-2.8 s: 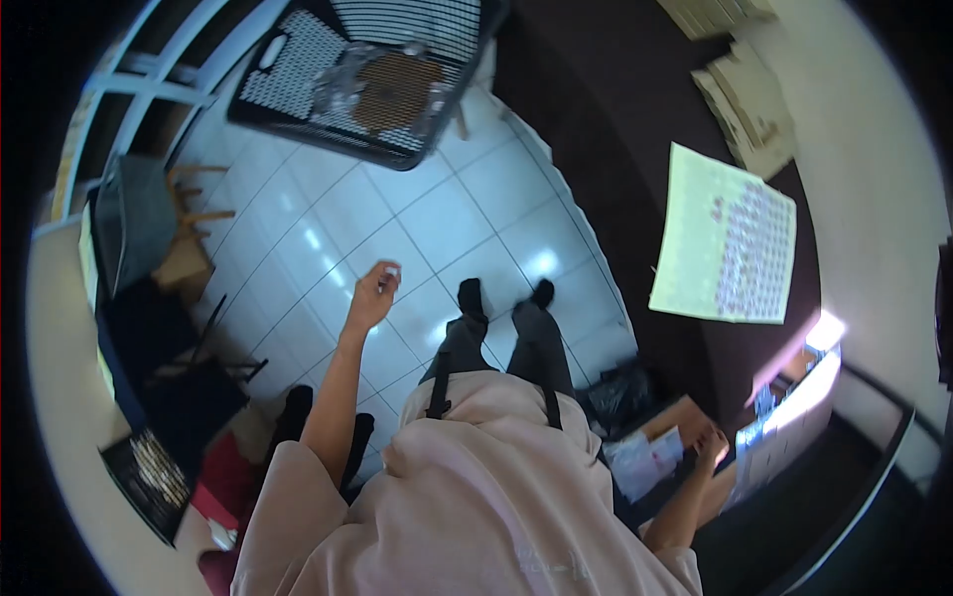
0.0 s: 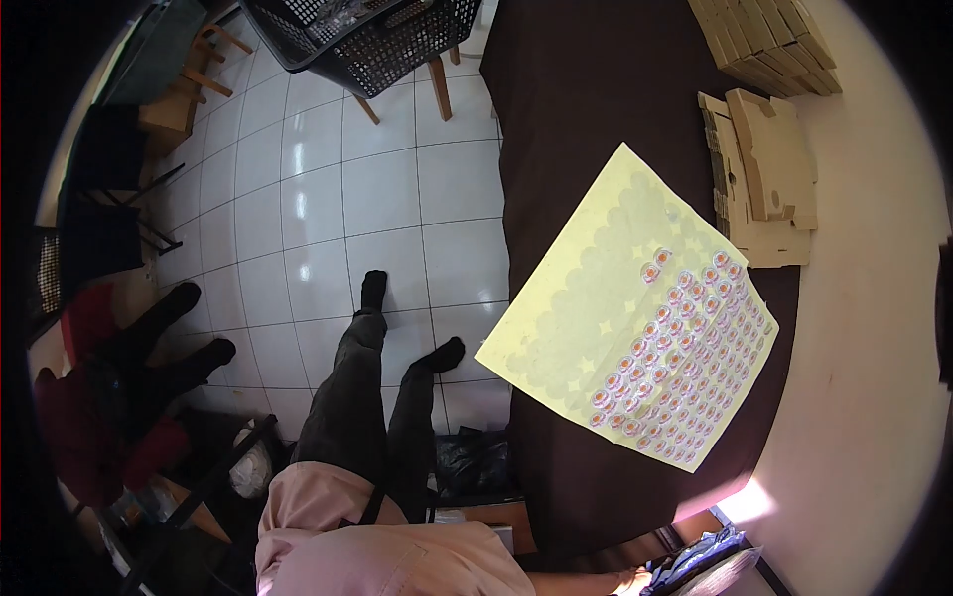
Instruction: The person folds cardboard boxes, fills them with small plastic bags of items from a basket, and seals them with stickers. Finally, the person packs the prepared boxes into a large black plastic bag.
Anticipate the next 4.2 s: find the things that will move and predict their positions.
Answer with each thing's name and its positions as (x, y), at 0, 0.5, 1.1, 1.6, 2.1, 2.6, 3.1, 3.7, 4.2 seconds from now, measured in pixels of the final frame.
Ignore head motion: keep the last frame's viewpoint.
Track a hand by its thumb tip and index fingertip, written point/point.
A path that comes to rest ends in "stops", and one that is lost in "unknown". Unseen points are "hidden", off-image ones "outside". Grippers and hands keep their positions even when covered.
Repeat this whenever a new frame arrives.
pack of black plastic bags with yellow logo: hidden hidden (926, 334) (799, 157) (798, 183) (853, 154) (695, 232) (894, 113) (894, 113)
crumpled black plastic bag: hidden hidden (790, 401) (635, 197) (591, 156) (597, 103) (619, 64) stops
unfolded cardboard box: (771, 159) (771, 159) (771, 159) (771, 159) (771, 159) (771, 159) (771, 159) (793, 164) (818, 143)

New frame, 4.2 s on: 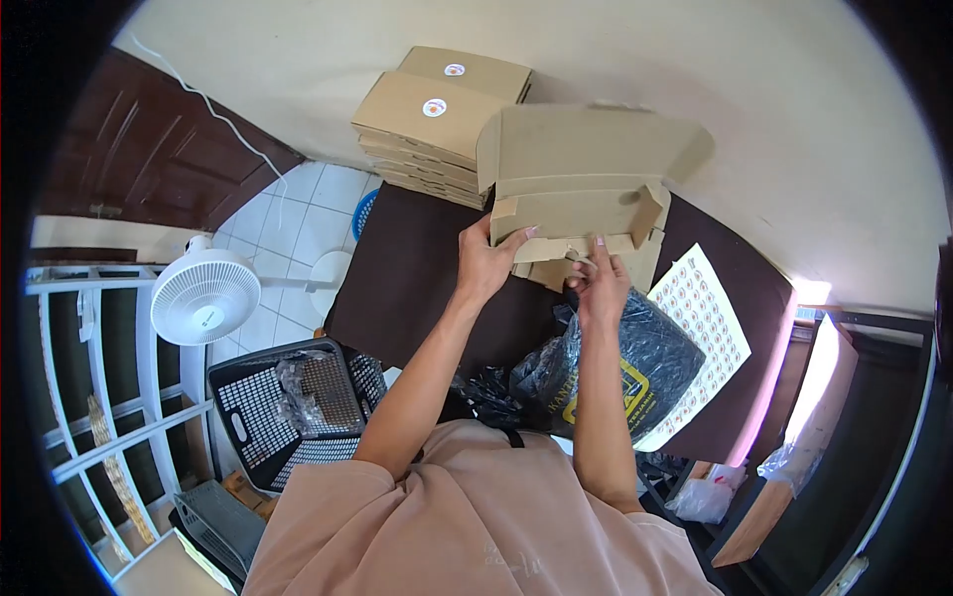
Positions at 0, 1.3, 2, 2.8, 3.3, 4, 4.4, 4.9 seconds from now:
pack of black plastic bags with yellow logo: (631, 367) (631, 367) (631, 367) (631, 367) (631, 367) (631, 367) (606, 355) (619, 365)
unfolded cardboard box: (584, 182) (624, 190) (606, 206) (600, 215) (593, 211) (565, 198) (560, 206) (560, 206)
left hand: (529, 229)/(519, 219) (582, 208)/(571, 187) (608, 319)/(593, 307) (563, 303)/(587, 286) (559, 286)/(574, 278) (534, 279)/(544, 266) (536, 369)/(528, 367) (552, 359)/(548, 350)
right hand: (598, 240)/(591, 248) (655, 258)/(666, 253) (639, 269)/(650, 263) (642, 266)/(658, 266) (634, 244)/(640, 247) (613, 231)/(616, 225) (609, 342)/(615, 337) (666, 398)/(694, 403)

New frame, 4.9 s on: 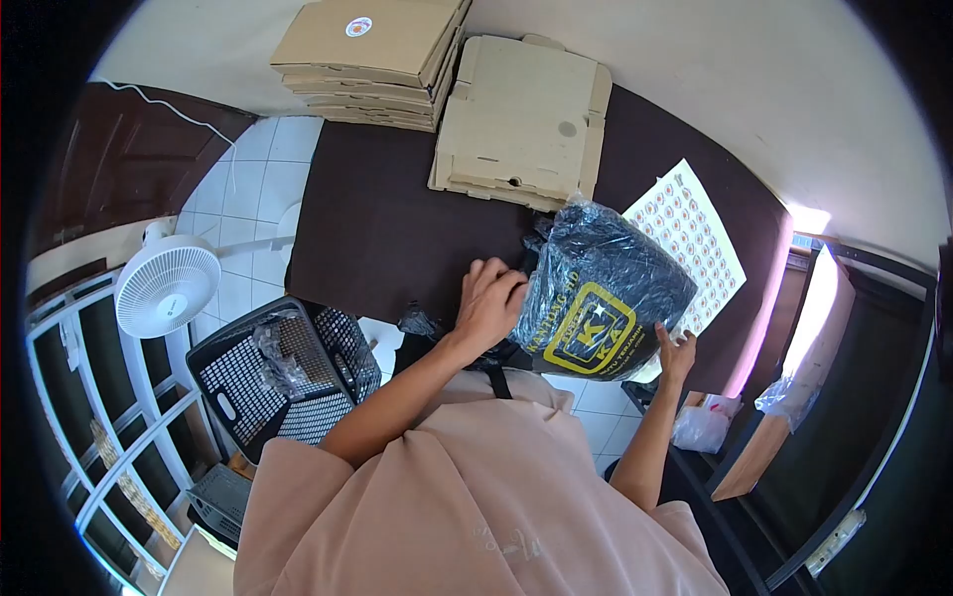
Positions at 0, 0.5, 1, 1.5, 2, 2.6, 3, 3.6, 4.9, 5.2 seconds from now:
pack of black plastic bags with yellow logo: (603, 295) (624, 297) (618, 299) (601, 296) (603, 294) (602, 303) (611, 195) (572, 136) hidden (491, 177)
large black plastic bag: hidden hidden hidden hidden hidden hidden (433, 227) (462, 225) (356, 154) (288, 357)
yellow sticker sheet: (688, 246) (688, 246) (693, 257) (732, 248) (711, 263) stops
left hand: (526, 290)/(521, 280) (585, 329)/(593, 321) (574, 306)/(561, 297) (552, 284)/(539, 280) (545, 283)/(527, 278) (542, 286)/(536, 277) (447, 245)/(437, 242) (430, 257)/(435, 259) (280, 309)/(285, 283) (241, 397)/(248, 394)
right hand: (658, 326)/(688, 331) (663, 330)/(676, 333) (695, 327)/(694, 332) (775, 281)/(775, 283) (662, 311)/(682, 318) (673, 325)/(682, 312) (740, 168)/(742, 143) (611, 168)/(644, 164) (473, 59)/(492, 39) (453, 165)/(469, 120)

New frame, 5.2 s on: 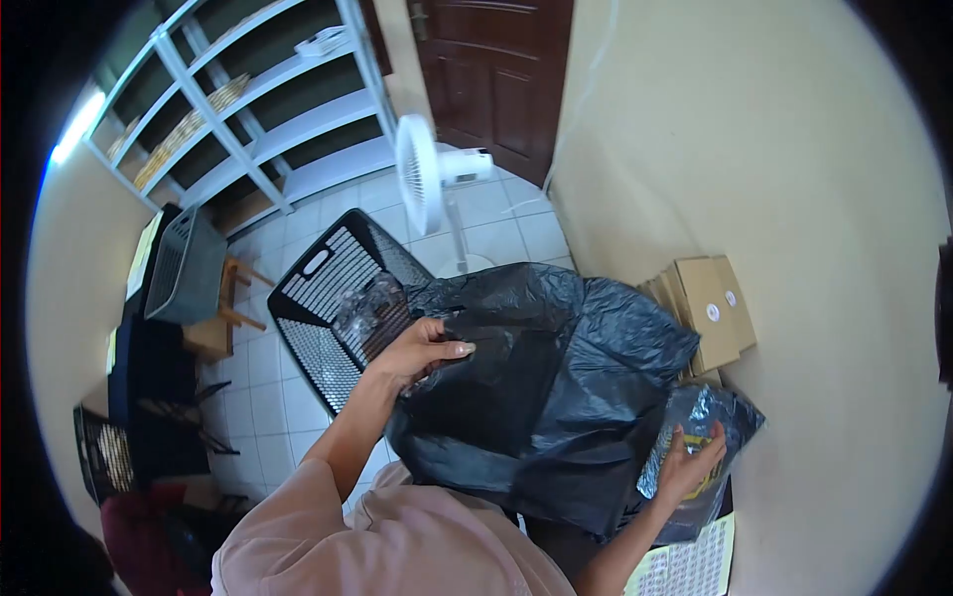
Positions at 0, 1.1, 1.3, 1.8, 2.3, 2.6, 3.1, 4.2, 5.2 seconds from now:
large black plastic bag: (536, 387) (217, 406) (187, 412) (224, 417) (259, 449) (247, 455) (280, 442) (373, 438) (543, 386)
left hand: (468, 346)/(467, 349) (184, 349)/(177, 361) (189, 410)/(177, 401) (196, 440)/(187, 430) (197, 474)/(200, 467) (181, 460)/(190, 455) (217, 436)/(223, 441) (284, 363)/(294, 364) (487, 423)/(507, 405)
right hand: (683, 427)/(712, 422) (340, 402)/(350, 374) (205, 406)/(178, 352) (277, 393)/(257, 374) (372, 411)/(360, 404) (350, 430)/(339, 418) (364, 445)/(376, 418) (511, 465)/(523, 428) (582, 374)/(600, 354)

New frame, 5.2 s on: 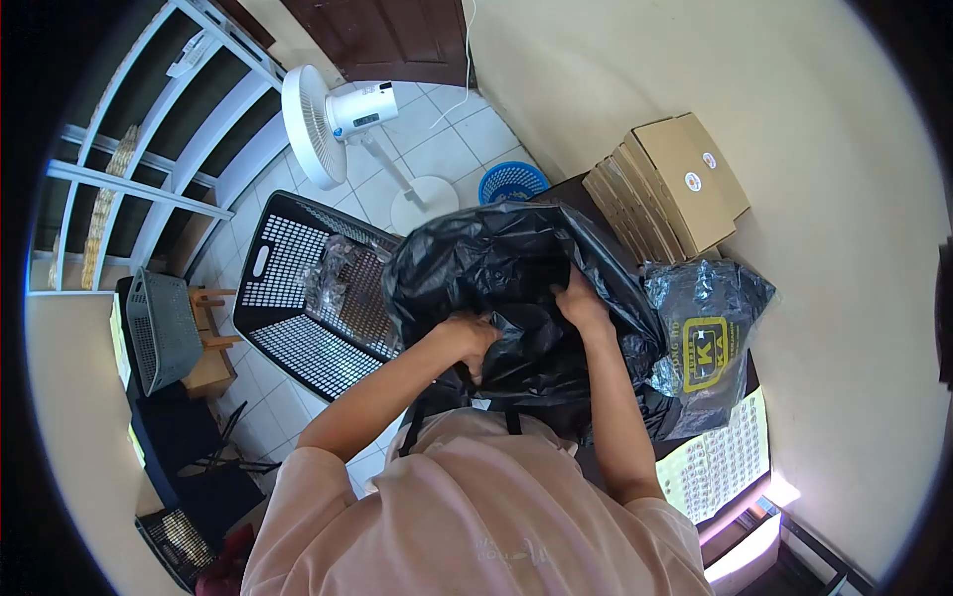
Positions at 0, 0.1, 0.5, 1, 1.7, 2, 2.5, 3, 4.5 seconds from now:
large black plastic bag: (521, 305) (522, 307) (519, 307) (539, 302) (557, 313) stops
stack of sealed cardboard boxes: (682, 186) (682, 186) (682, 186) (682, 186) (682, 186) (682, 193) (690, 197) (568, 292) (498, 282)
left hand: (473, 365)/(490, 337) (496, 351)/(513, 315) (449, 305)/(487, 253) (494, 344)/(540, 299) (635, 104)/(620, 121) (678, 133)/(653, 141) (672, 143)/(647, 136) (494, 260)/(484, 238) (499, 287)/(479, 257)
right hand: (559, 281)/(574, 254) (548, 295)/(563, 263) (567, 336)/(573, 306) (567, 367)/(571, 313) (738, 250)/(718, 247) (735, 233)/(708, 228) (739, 232)/(717, 224) (646, 324)/(631, 313) (537, 294)/(519, 290)

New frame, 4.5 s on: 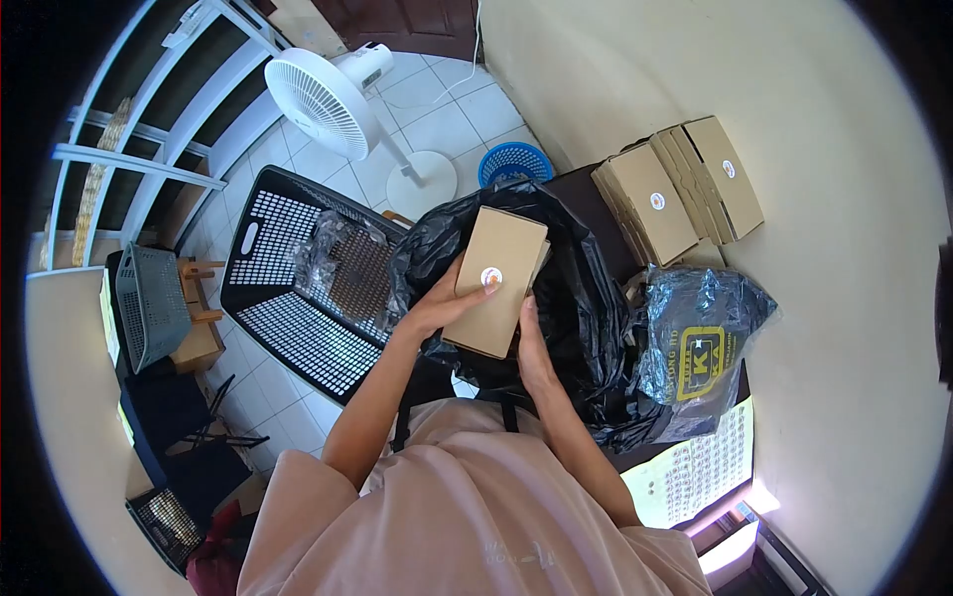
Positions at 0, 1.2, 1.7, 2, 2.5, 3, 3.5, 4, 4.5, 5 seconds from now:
large black plastic bag: (558, 313) (558, 313) (558, 313) (558, 313) (558, 313) (520, 300) (518, 361) (512, 322) (519, 325) (518, 317)
stack of sealed cardboard boxes: (496, 280) (491, 300) stops
stack of sealed cardboard boxes: (721, 176) (718, 176) (736, 181) (670, 289) (595, 334) (590, 316) (565, 334) (562, 330) (556, 312) (565, 296)
left hand: (496, 286)/(476, 249) (708, 118)/(675, 111) (733, 147)/(700, 122) (646, 312)/(603, 229) (521, 448)/(523, 375) (604, 445)/(626, 388) (587, 296)/(613, 292) (568, 262)/(590, 258) (617, 233)/(630, 218) (597, 352)/(602, 311)
right hand: (537, 296)/(516, 287) (775, 242)/(738, 244) (775, 233)/(758, 224) (759, 309)/(758, 276) (653, 326)/(636, 243) (628, 303)/(606, 230) (589, 316)/(586, 250) (583, 330)/(581, 262) (574, 279)/(574, 240) (624, 319)/(645, 313)

